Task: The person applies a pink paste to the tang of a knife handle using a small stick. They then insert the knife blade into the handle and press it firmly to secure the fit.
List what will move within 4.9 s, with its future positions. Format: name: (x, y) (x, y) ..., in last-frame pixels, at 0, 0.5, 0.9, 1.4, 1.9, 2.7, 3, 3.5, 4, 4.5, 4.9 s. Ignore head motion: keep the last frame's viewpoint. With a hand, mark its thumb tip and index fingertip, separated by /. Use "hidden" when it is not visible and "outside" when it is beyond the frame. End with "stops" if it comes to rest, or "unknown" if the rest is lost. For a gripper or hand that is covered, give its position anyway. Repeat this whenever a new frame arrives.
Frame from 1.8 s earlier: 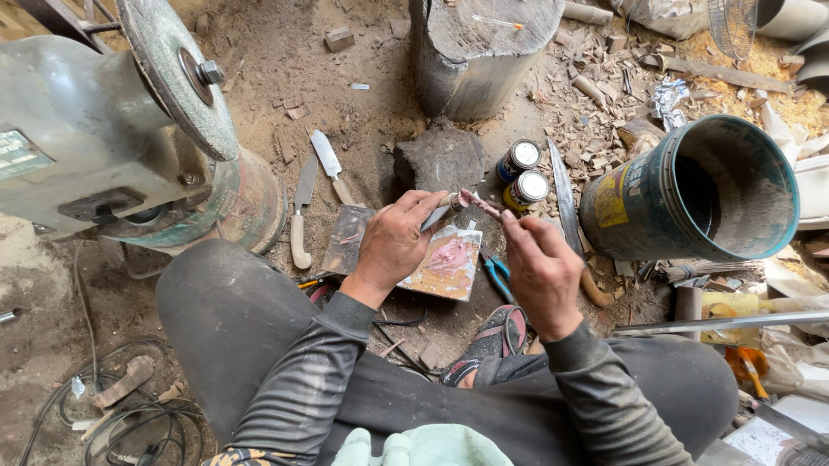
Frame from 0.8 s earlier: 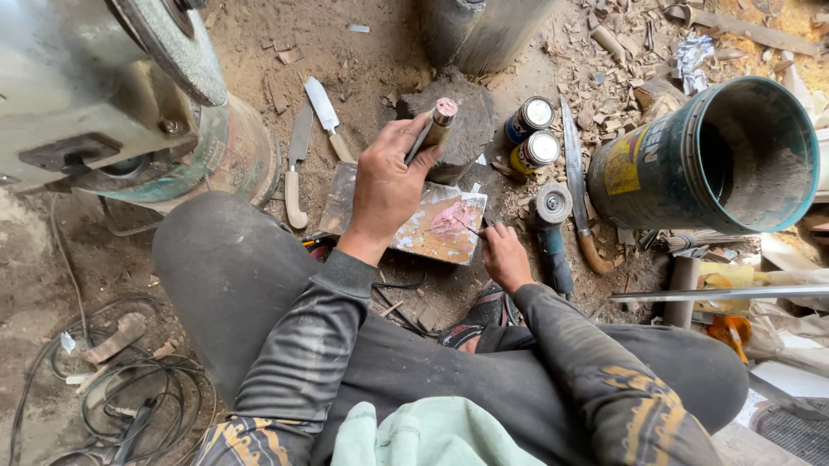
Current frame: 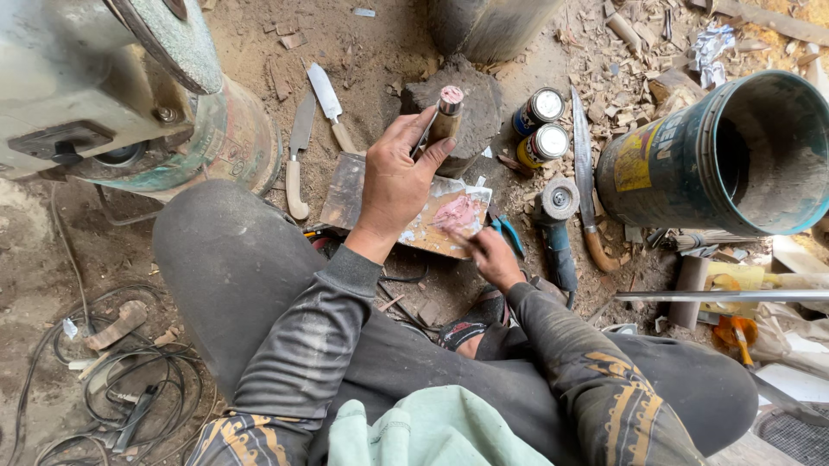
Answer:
wooden knife handle with metal ferrule: (443, 124) (440, 122) (456, 138) (473, 156) (467, 152) (471, 158) (473, 163) (469, 154) (477, 161) (470, 156) (479, 162)
dark steel knife blade: (424, 136) (422, 133) (436, 148) (454, 166) (453, 171) stops
small paste-coated applicator stick: (462, 239) (463, 234) (519, 173) (528, 165) (542, 181) (537, 190) (535, 185) (544, 181) (543, 186) (534, 190) (536, 182)
left hand: (455, 140)/(442, 105) (451, 142)/(438, 107) (457, 160)/(461, 121) (467, 178)/(473, 139) (442, 175)/(467, 137) (451, 186)/(474, 145) (461, 186)/(475, 146) (440, 180)/(469, 141) (453, 185)/(476, 145) (439, 183)/(469, 144) (456, 187)/(475, 148)
right hand: (478, 242)/(479, 238) (472, 246)/(473, 238) (528, 195)/(530, 186) (528, 188)/(532, 172) (560, 208)/(557, 191) (538, 209)/(541, 195) (532, 200)/(538, 184) (549, 204)/(550, 187) (538, 201)/(541, 185) (530, 209)/(534, 195) (534, 200)/(537, 188)

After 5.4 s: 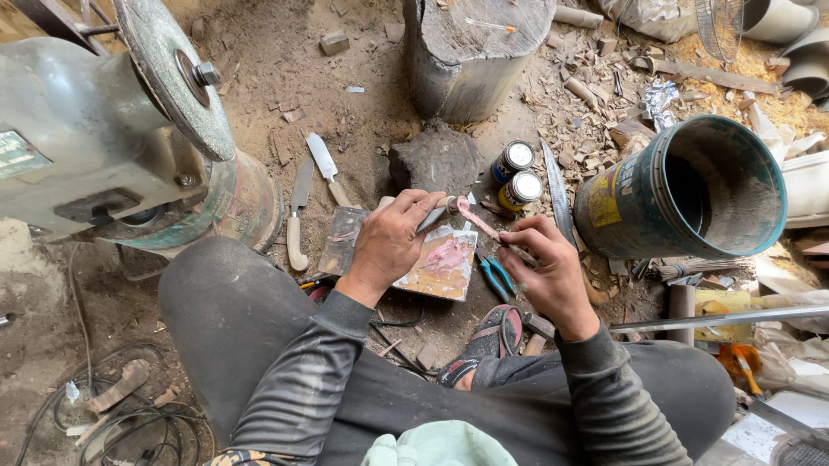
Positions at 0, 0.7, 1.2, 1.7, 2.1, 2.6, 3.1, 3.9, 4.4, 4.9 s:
wooden knife handle with metal ferrule: (443, 203) (444, 208) (404, 188) (438, 206) (491, 254) (473, 227) (462, 220) (454, 223) (439, 239) (435, 242)
dark steel knife blade: (430, 219) (427, 213) (378, 217) (410, 240) (260, 113) (341, 14) (379, 20) (422, 68) (383, 64) (414, 70)
small paste-coated applicator stick: (492, 233) (482, 233) (443, 281) (469, 309) (469, 309) hidden hidden hidden hidden hidden
left hand: (423, 231)/(441, 194) (429, 220)/(440, 193) (398, 182)/(402, 178) (431, 204)/(438, 202) (128, 16)/(210, 44) outside outside outside/(419, 8) outside outside/(423, 19)
right hand: (501, 255)/(504, 240) (496, 253)/(495, 248) (450, 285)/(455, 281) (436, 230)/(431, 207) (508, 249)/(476, 244) (492, 217)/(447, 219) (479, 207)/(438, 216) (473, 207)/(430, 213) (454, 220)/(410, 230) (456, 222)/(412, 230)

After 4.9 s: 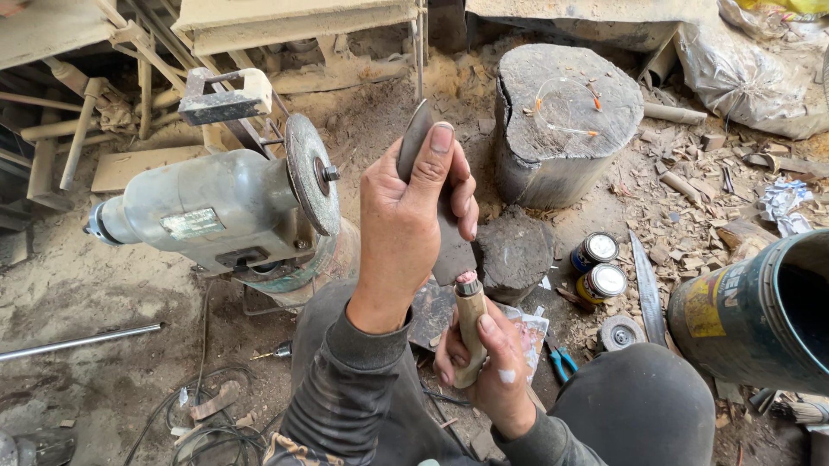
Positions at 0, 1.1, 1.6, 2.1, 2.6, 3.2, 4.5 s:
wooden knife handle with metal ferrule: (471, 331) (480, 330) (469, 338) (460, 332) (455, 320) (473, 310) (514, 235)
dark steel knife blade: (443, 214) (436, 209) (440, 210) (439, 208) (436, 182) (441, 170) (542, 201)
left hand: (439, 129)/(456, 176) (413, 126)/(436, 146) (433, 122)/(451, 148) (437, 126)/(452, 150) (405, 113)/(423, 135) (419, 134)/(439, 150) (411, 146)/(417, 116)
right hand: (489, 317)/(455, 316) (497, 303)/(457, 303) (489, 308)/(451, 316) (479, 305)/(447, 311) (473, 297)/(443, 291) (503, 289)/(454, 272) (533, 196)/(535, 202)

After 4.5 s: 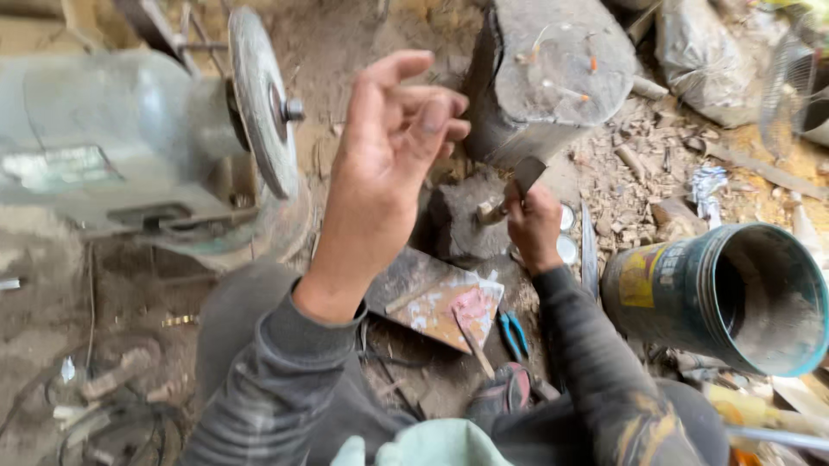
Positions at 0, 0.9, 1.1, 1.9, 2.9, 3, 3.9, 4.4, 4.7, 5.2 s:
wooden knife handle with metal ferrule: (492, 211) (518, 257) (533, 256) (538, 257) (538, 260) (538, 260) (538, 271) (533, 280) stops
dark steel knife blade: (527, 176) (610, 157) (629, 144) (651, 157) (658, 184) (658, 187) (666, 183) (635, 169) (632, 171) (631, 177)
left hand: (432, 114)/(428, 64) (547, 271)/(510, 260) (571, 271)/(539, 241) (559, 273)/(530, 256) (559, 271)/(530, 251) (557, 274)/(529, 252) (561, 283)/(530, 265) (562, 293)/(528, 284) (564, 298)/(538, 285) (570, 301)/(544, 279)
right hand: (518, 169)/(518, 176) (659, 224)/(592, 216) (604, 241)/(541, 228) (568, 276)/(595, 249) (667, 256)/(614, 231) (678, 258)/(625, 231) (567, 270)/(582, 250) (561, 272)/(573, 254) (563, 278)/(578, 261) (562, 280)/(584, 273)

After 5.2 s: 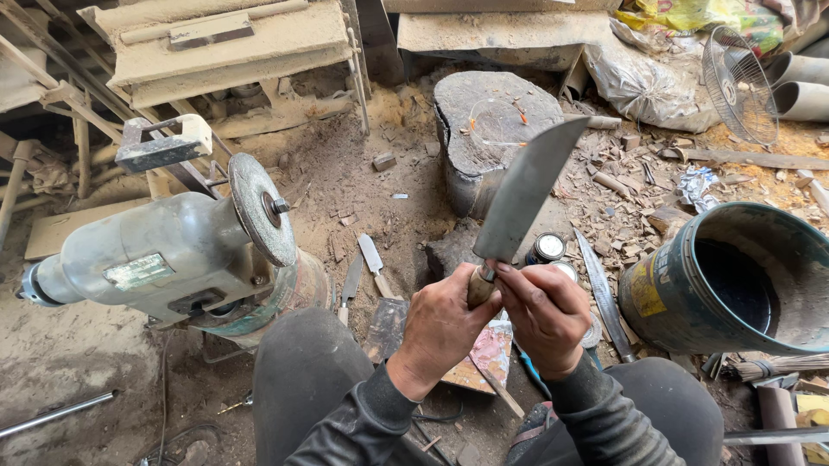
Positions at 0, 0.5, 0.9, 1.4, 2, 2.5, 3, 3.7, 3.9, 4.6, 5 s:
wooden knife handle with metal ferrule: (479, 289) (475, 283) (479, 285) (478, 287) (459, 280) (470, 276) (460, 280) (465, 281) (460, 279) (456, 282) (449, 275)
dark steel knife blade: (526, 188) (536, 195) (547, 202) (543, 200) (489, 153) (492, 214) (514, 233) (513, 223) (518, 219) (469, 171) (412, 159)
left hand: (508, 297)/(485, 283) (504, 297)/(479, 271) (504, 296)/(480, 273) (502, 297)/(480, 279) (475, 267)/(485, 259) (483, 293)/(490, 257) (481, 298)/(487, 259) (485, 302)/(490, 263) (482, 293)/(485, 257) (464, 279)/(478, 266) (438, 238)/(461, 238)
right hand: (498, 280)/(503, 267) (496, 285)/(490, 261) (499, 290)/(491, 263) (497, 287)/(493, 262) (533, 279)/(528, 241) (517, 310)/(493, 256) (498, 304)/(493, 269) (498, 299)/(494, 270) (498, 302)/(489, 266) (518, 281)/(512, 249) (467, 267)/(442, 287)

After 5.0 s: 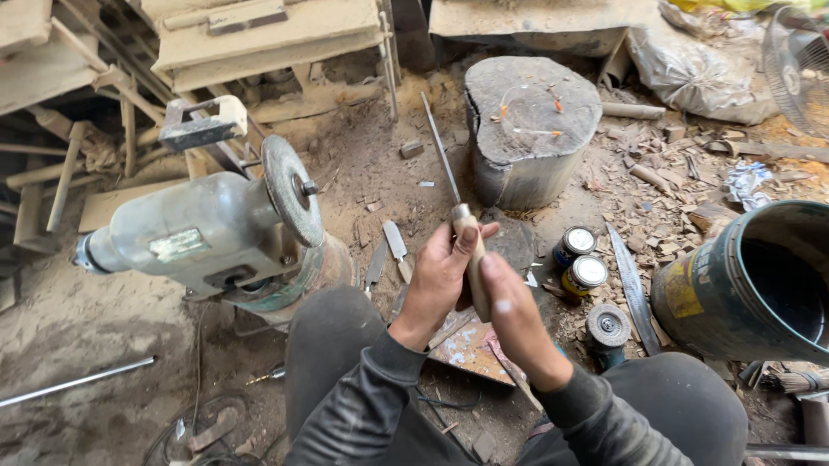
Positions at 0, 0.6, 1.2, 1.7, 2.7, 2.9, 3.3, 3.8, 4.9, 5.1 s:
wooden knife handle with metal ferrule: (474, 265) (496, 242) (437, 266) (414, 306) (424, 314) (423, 312) (429, 326) (434, 325) (437, 330) (439, 331)
dark steel knife blade: (440, 148) (473, 151) (440, 181) (433, 217) (456, 209) (455, 208) (472, 226) (495, 241) (501, 253) (497, 247)
small paste-coated applicator stick: (513, 374) (513, 374) (513, 374) (507, 352) (491, 339) (503, 291) (456, 305) (470, 316) (479, 323) (491, 322)
left hand: (464, 228)/(487, 229) (444, 221)/(477, 232) (446, 253)/(449, 251) (431, 291)/(429, 293) (442, 302)/(447, 298) (443, 305)/(441, 309) (453, 323)/(453, 322) (456, 333)/(464, 320) stops
right hand: (492, 258)/(466, 277) (533, 211)/(479, 258) (513, 265)/(517, 264) (505, 365)/(510, 355) (488, 341)/(493, 342) (507, 316)/(507, 311) (472, 319)/(469, 301) (492, 335)/(486, 315) (498, 344)/(492, 321) (502, 340)/(500, 320)

